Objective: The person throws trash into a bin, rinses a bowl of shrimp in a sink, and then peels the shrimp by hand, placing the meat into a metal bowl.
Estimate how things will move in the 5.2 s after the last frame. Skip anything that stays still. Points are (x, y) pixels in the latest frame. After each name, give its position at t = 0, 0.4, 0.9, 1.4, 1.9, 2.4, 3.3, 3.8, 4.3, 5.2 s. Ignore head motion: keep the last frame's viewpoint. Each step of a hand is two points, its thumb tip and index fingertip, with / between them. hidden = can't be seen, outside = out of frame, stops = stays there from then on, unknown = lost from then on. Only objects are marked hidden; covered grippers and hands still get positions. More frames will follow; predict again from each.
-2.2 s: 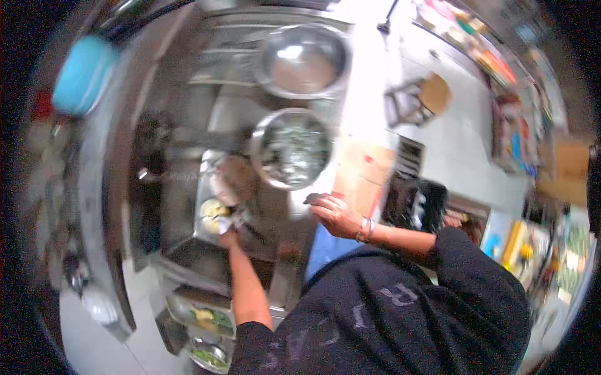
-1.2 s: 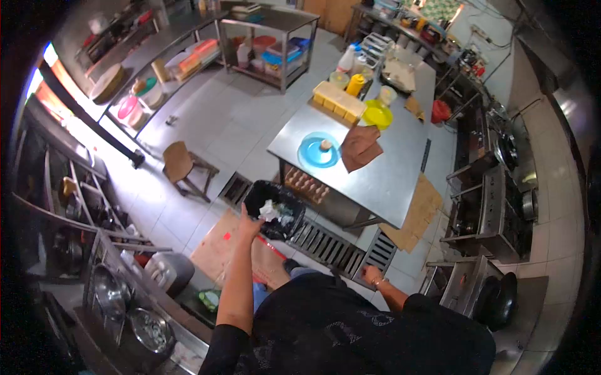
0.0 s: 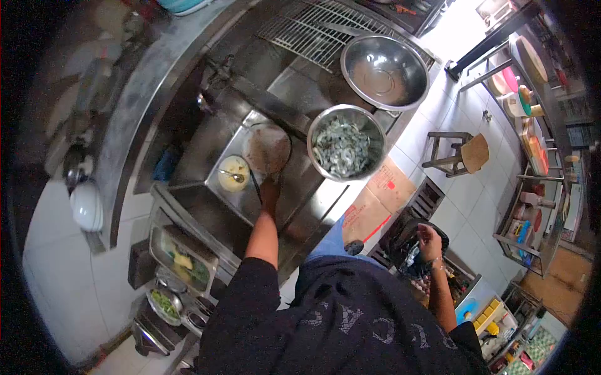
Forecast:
small steel bowl of shrimp: (346, 142) (346, 142) (346, 142) (346, 142) (346, 142) (346, 142) (346, 142) (338, 144) (282, 99) (279, 108)
large steel mixing bowl: (384, 72) (384, 72) (384, 72) (384, 72) (384, 72) (384, 72) (381, 73) (363, 53) stops
large black-handled knife: (349, 30) (349, 30) (349, 30) (349, 30) (349, 30) (343, 31) (415, 42) (416, 40) (439, 54) (374, 64)
curved metal faucet spout: (204, 99) (204, 99) (204, 99) (204, 99) (204, 99) (200, 101) (239, 59) (243, 63) stops
left hand: (282, 176)/(274, 178) (284, 178)/(279, 175) (260, 149)/(264, 144) (205, 130)/(212, 113) (214, 122)/(223, 109) (192, 121)/(196, 114) (236, 78)/(249, 76) (313, 151)/(302, 150) (276, 119)/(266, 123) (268, 125)/(249, 125)
right hand: (420, 235)/(422, 225) (410, 246)/(407, 238) (339, 153)/(336, 145) (223, 117)/(221, 112) (222, 128)/(220, 122) (365, 33)/(359, 27) (418, 67)/(426, 71) (402, 60)/(409, 64) (432, 79)/(437, 91) (411, 82)/(416, 78)

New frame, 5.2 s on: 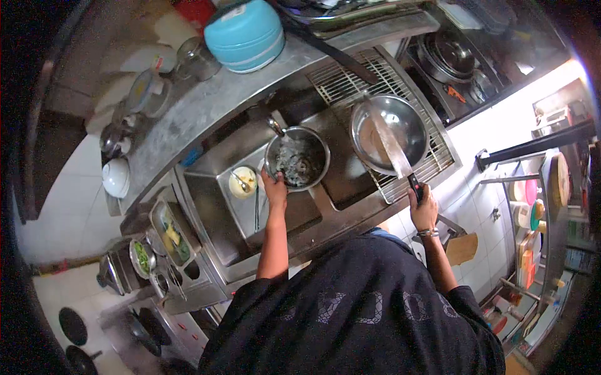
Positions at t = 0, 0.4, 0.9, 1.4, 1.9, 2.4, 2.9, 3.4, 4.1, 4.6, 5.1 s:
large black-handled knife: (394, 152) (400, 145) (410, 151) (419, 143) (418, 144) (421, 141) (415, 139) (418, 132) (334, 92) (313, 96) (353, 124)
left hand: (282, 171)/(267, 163) (270, 166)/(257, 157) (287, 128)/(288, 128) (289, 125)/(290, 125) (276, 142)/(281, 144) (280, 126)/(288, 126) (257, 150)/(256, 154) (277, 137)/(285, 135) (268, 204)/(268, 198) (255, 217)/(252, 211) (286, 131)/(294, 131)
right hand: (411, 188)/(420, 185) (416, 182)/(424, 181) (420, 186)/(425, 187) (426, 186)/(428, 189) (423, 181)/(425, 186) (424, 171)/(426, 181) (420, 172)/(420, 181) (421, 169)/(417, 175) (305, 118)/(308, 122) (291, 114)/(296, 123) (352, 155)/(363, 145)

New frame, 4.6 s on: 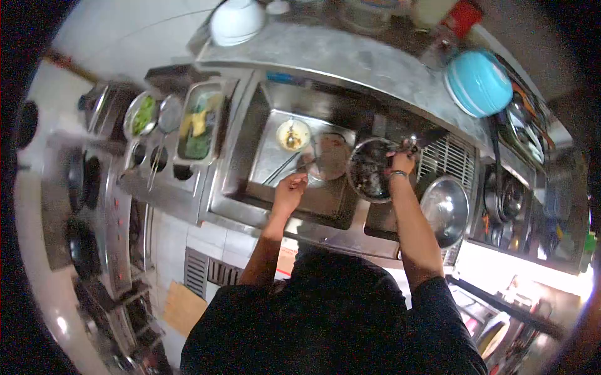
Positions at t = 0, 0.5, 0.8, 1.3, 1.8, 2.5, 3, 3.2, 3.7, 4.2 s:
large black-handled knife: (427, 141) (442, 188) (425, 214) (427, 217) (443, 215) (442, 193) (420, 195) (425, 202) (448, 238) (468, 244)
left hand: (306, 181)/(308, 175) (396, 145)/(399, 150) (401, 149)/(395, 157) (372, 166)/(379, 159) (356, 178)/(371, 167) (381, 155)/(384, 149) (393, 120)/(398, 112) (399, 115)/(405, 107) (398, 120)/(403, 110) (364, 181)/(361, 170)
right hand: (409, 138)/(403, 146) (428, 211)/(437, 210) (416, 232)/(425, 230) (420, 231)/(427, 229) (432, 241)/(438, 236) (428, 229)/(433, 225) (413, 228)/(420, 221) (416, 233)/(424, 225) (433, 252)/(439, 254) (444, 256)/(449, 262)

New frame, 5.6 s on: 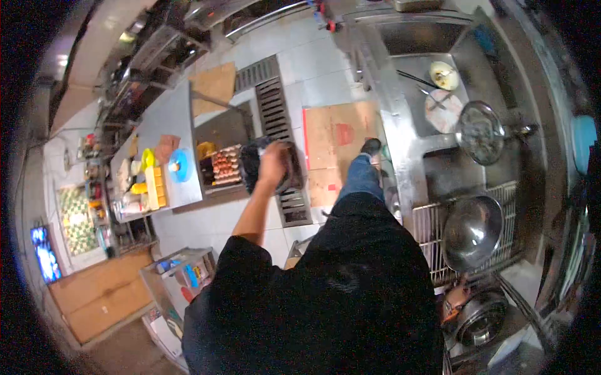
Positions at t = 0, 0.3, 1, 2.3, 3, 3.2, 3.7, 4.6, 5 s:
small steel bowl of shrimp: (481, 133) (481, 133) (477, 133) (452, 241) (457, 251) stops
large steel mixing bowl: (472, 233) (470, 228) (503, 234) stops
large black-handled knife: hidden hidden (486, 284) (468, 303) (462, 310) (458, 306) (479, 276) (478, 265) (478, 267)
raw grey shrimp: hidden hidden hidden hidden hidden (467, 249) (498, 286) (518, 277) (520, 280)
left hand: (281, 151)/(285, 144) (303, 141)/(295, 134) (462, 129)/(464, 128) (437, 234)/(441, 226) (453, 233)/(454, 233) (453, 227)/(458, 224) (483, 255)/(485, 253) (497, 249)/(512, 234) (496, 254)/(516, 234)
right hand: (463, 272)/(465, 283) (453, 266)/(458, 270) (470, 263)/(464, 269) (437, 313)/(436, 312) (445, 311)/(442, 310) (443, 309)/(440, 307) (448, 303)/(441, 304) stops

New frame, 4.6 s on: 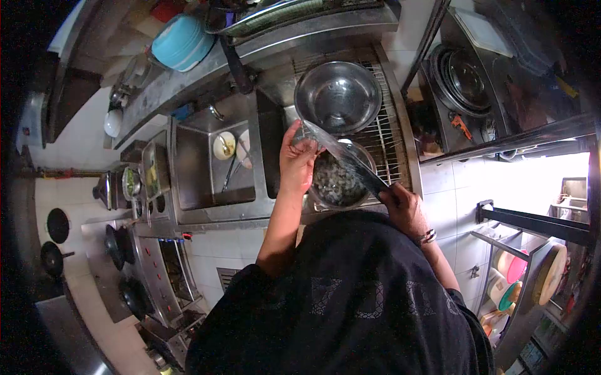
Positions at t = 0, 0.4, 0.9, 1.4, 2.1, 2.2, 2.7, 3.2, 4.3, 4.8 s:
large black-handled knife: (345, 157) (345, 159) (379, 134) (385, 137) (372, 143) (368, 143) (375, 140) (357, 151) (360, 148) (387, 136)
raw grey shrimp: (305, 139) (303, 139) (341, 106) stops
raw grey shrimp: hidden hidden hidden hidden hidden hidden (348, 167) (332, 142) (338, 143) (325, 91)
left hand: (315, 144)/(302, 121) (320, 145)/(298, 119) (327, 118)/(301, 99) (343, 159)/(345, 149) (339, 168)/(339, 161) (334, 165)/(336, 156) (348, 167)/(351, 161) (331, 140)/(335, 132) (351, 152)/(341, 130) (351, 169)/(350, 166)
right hand: (383, 193)/(391, 195) (383, 194)/(392, 195) (397, 184)/(402, 188) (402, 186)/(407, 193) (395, 186)/(404, 195) (392, 186)/(401, 194) (397, 184)/(405, 192) (387, 190)/(395, 194) (386, 188)/(394, 192) (401, 184)/(407, 189)

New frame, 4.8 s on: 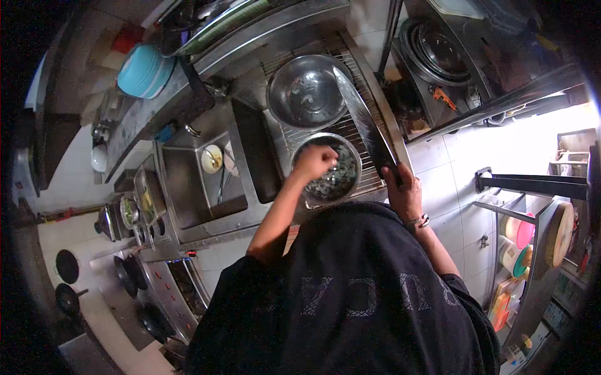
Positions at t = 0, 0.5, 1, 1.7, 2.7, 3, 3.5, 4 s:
large black-handled knife: (363, 122) (349, 128) (333, 149) (346, 130) (341, 136) (334, 144) (328, 151) (326, 154)
raw grey shrimp: hidden (332, 160) (297, 139) (304, 114) hidden hidden hidden hidden
raw grey shrimp: hidden hidden hidden hidden (324, 171) (318, 161) (300, 145) (287, 138)
left hand: (335, 161)/(334, 158) (339, 162)/(335, 152) (304, 141)/(294, 127) (316, 126)/(294, 106) (330, 172)/(329, 164) (320, 160)/(323, 152) (295, 144)/(296, 135) (293, 143)/(280, 127)
right hand: (386, 169)/(394, 172) (379, 170)/(388, 173) (369, 180)/(376, 180) (373, 173)/(383, 177) (373, 174)/(382, 178) (370, 178)/(379, 180) (367, 181)/(375, 181) (366, 184)/(373, 182)

